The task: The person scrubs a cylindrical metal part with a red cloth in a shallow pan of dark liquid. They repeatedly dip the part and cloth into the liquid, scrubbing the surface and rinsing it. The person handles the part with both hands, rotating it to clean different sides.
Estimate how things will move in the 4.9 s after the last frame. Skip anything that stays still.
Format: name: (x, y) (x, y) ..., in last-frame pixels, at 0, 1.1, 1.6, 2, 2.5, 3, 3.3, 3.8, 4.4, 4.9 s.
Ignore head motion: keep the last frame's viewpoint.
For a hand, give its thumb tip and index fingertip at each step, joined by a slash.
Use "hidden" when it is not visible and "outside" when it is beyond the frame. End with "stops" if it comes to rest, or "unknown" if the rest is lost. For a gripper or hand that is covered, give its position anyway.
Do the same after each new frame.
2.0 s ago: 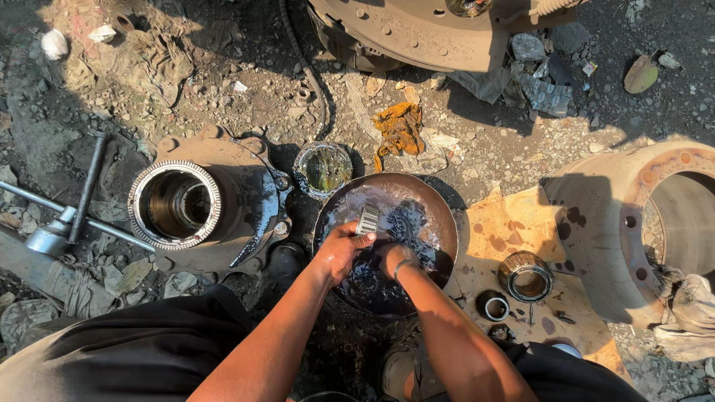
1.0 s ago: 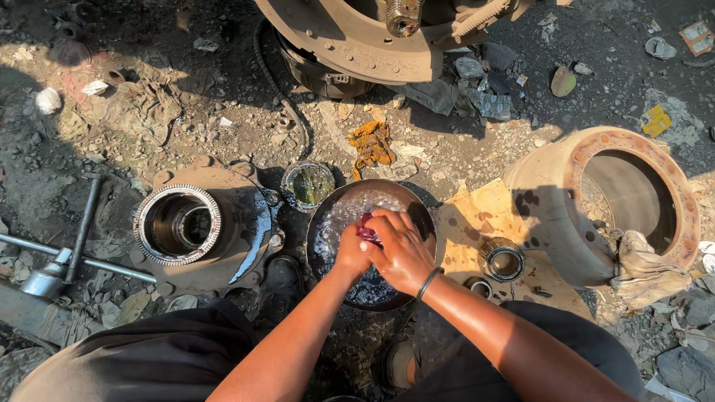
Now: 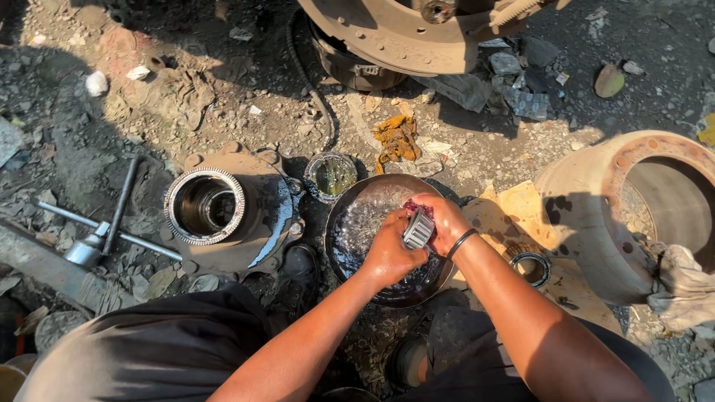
steel tapered roller bearing: (418, 230) (424, 222) (421, 220) (398, 211) (384, 213) (375, 229) (377, 226) (378, 223) (375, 222) (378, 232)
wet red cloth: (417, 209) (431, 209) (436, 211) (408, 189) (412, 242) hidden hidden hidden (413, 244) (410, 228)
left hand: (425, 252)/(418, 231) (430, 244)/(423, 222) (429, 242)/(425, 220) (415, 224)/(417, 216) (374, 200)/(380, 197) (372, 209)/(375, 215) (366, 205)/(376, 210) (367, 195)/(381, 206) (358, 194)/(375, 204) (364, 208)/(380, 214)
right hand: (415, 196)/(411, 197) (421, 186)/(420, 188) (424, 186)/(422, 190) (411, 193)/(411, 191) (412, 216)/(416, 216) (403, 247)/(408, 236) (403, 258)/(401, 251) (402, 255)/(408, 255) (402, 229)/(402, 228) (399, 215)/(395, 206)

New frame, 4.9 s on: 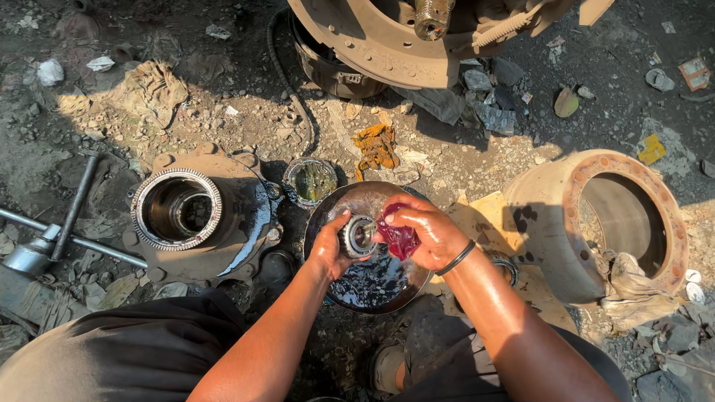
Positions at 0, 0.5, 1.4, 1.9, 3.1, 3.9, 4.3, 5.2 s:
steel tapered roller bearing: (360, 236) (361, 247) (361, 240) (376, 231) stops
wet red cloth: (399, 232) (373, 234) (393, 227) hidden hidden hidden hidden hidden
left hand: (348, 212)/(362, 219) (361, 225)/(370, 230) (356, 215)/(364, 228) (369, 213)/(361, 220) (347, 202)/(346, 189) (337, 241)/(337, 246) (344, 235)/(343, 237) (302, 193)/(265, 171)
right hand: (389, 219)/(385, 210) (360, 212)/(358, 212) (391, 232)/(390, 213) (380, 229)/(382, 224) (381, 231)/(392, 222) stops

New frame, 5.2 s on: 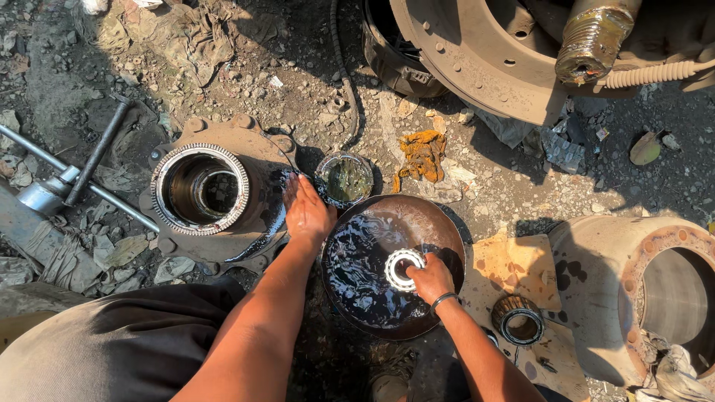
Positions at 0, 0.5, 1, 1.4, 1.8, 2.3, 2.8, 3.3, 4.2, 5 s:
steel tapered roller bearing: (404, 269) (405, 268) (411, 269) (412, 276) (409, 278) (329, 134) (329, 141) (308, 168) (310, 148) (314, 131)
left hand: (333, 205)/(297, 172) (367, 247)/(367, 218) (383, 255)/(380, 248) (451, 241)/(439, 235) (370, 232)/(371, 209) (248, 156)/(227, 131) (250, 157)/(238, 139) (250, 158)/(232, 136) (246, 156)/(232, 142) (247, 160)/(235, 147)
right hand: (410, 269)/(423, 257) (410, 267)/(421, 259) (416, 269)/(431, 259) (416, 274)/(432, 270) (411, 277)/(425, 271) (339, 146)/(333, 129) (333, 141)/(333, 136) (313, 167)/(317, 157) (323, 147)/(313, 123) (327, 133)/(322, 121)

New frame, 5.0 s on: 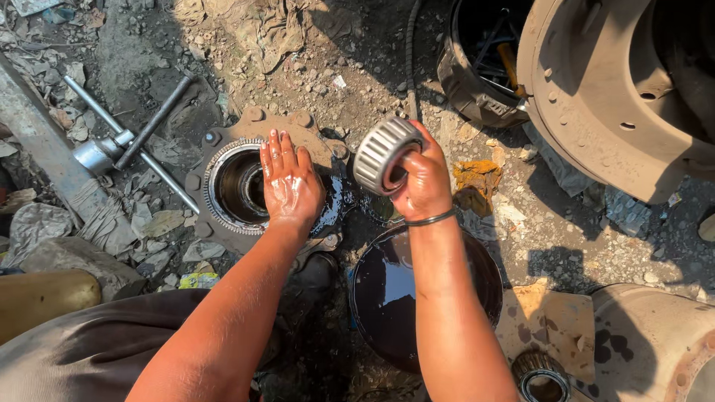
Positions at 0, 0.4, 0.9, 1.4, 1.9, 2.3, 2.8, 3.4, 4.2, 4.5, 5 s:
steel tapered roller bearing: (388, 156) (375, 175) (383, 167) (364, 181) (372, 207) (387, 195) (364, 196) (368, 193) (425, 150) (373, 210) (370, 198)
right hand: (401, 162)/(398, 147) (379, 183)/(385, 165) (391, 173)/(391, 144) (369, 186)/(373, 161) (370, 191)/(375, 182) (398, 198)/(398, 173) (377, 185)/(369, 178) (369, 182)/(367, 168) (437, 167)/(439, 139) (375, 190)/(382, 183) (364, 187)/(368, 176)

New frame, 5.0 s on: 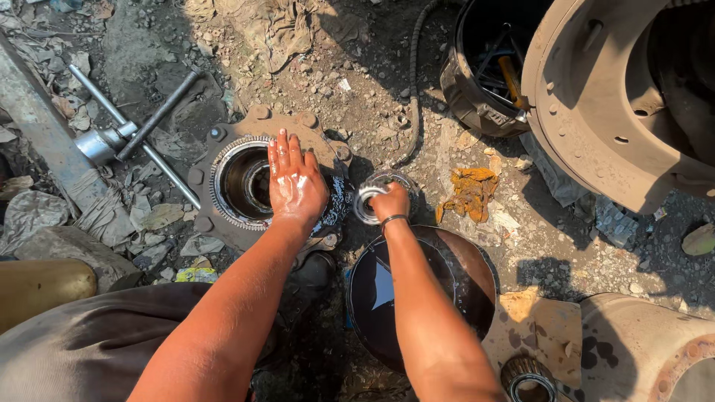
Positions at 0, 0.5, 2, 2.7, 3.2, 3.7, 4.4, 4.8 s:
steel tapered roller bearing: (372, 203) (382, 200) (385, 196) (362, 201) (410, 197) (429, 245) (443, 342) (425, 330)
left hand: (315, 172)/(305, 160) (312, 172)/(304, 162) (310, 173)/(303, 164) (311, 171)/(304, 163) (315, 167)/(307, 155) (317, 168)/(307, 156) (437, 297)/(437, 306) (424, 351)/(413, 319)
right hand: (367, 192)/(370, 182) (393, 196)/(390, 175) (393, 202)/(398, 178) (358, 195)/(364, 179) (415, 174)/(397, 175) (429, 240)/(439, 231) (450, 329)/(451, 333) (441, 317)/(433, 321)

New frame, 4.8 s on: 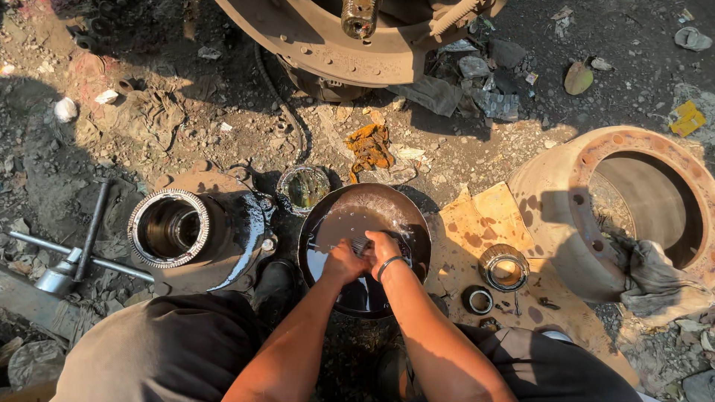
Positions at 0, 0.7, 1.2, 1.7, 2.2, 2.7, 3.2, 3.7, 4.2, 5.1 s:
steel tapered roller bearing: (361, 249) (330, 254) (334, 256) (328, 252) (348, 249) (338, 251) (337, 251) (345, 246) (342, 243) (338, 245)
wet red cloth: hidden hidden (378, 244) (331, 240) (360, 238) (343, 233) (344, 229) (356, 229) (352, 222) (353, 237)
left hand: (365, 264)/(348, 247) (337, 263)/(321, 253) (330, 238)/(329, 248) (323, 221)/(338, 234) (334, 223)/(346, 235) (333, 227)/(335, 245) (332, 225)/(340, 238) (336, 224)/(342, 236) (332, 218)/(341, 227) (333, 225)/(338, 235)
right hand: (367, 233)/(367, 240) (369, 258)/(369, 250) (372, 265)/(371, 246) (330, 242)/(331, 236) (364, 235)/(370, 232) (346, 235)/(343, 227) (348, 229)/(347, 223) (353, 226)/(354, 225) (357, 228)/(353, 220) (360, 224)/(360, 230)

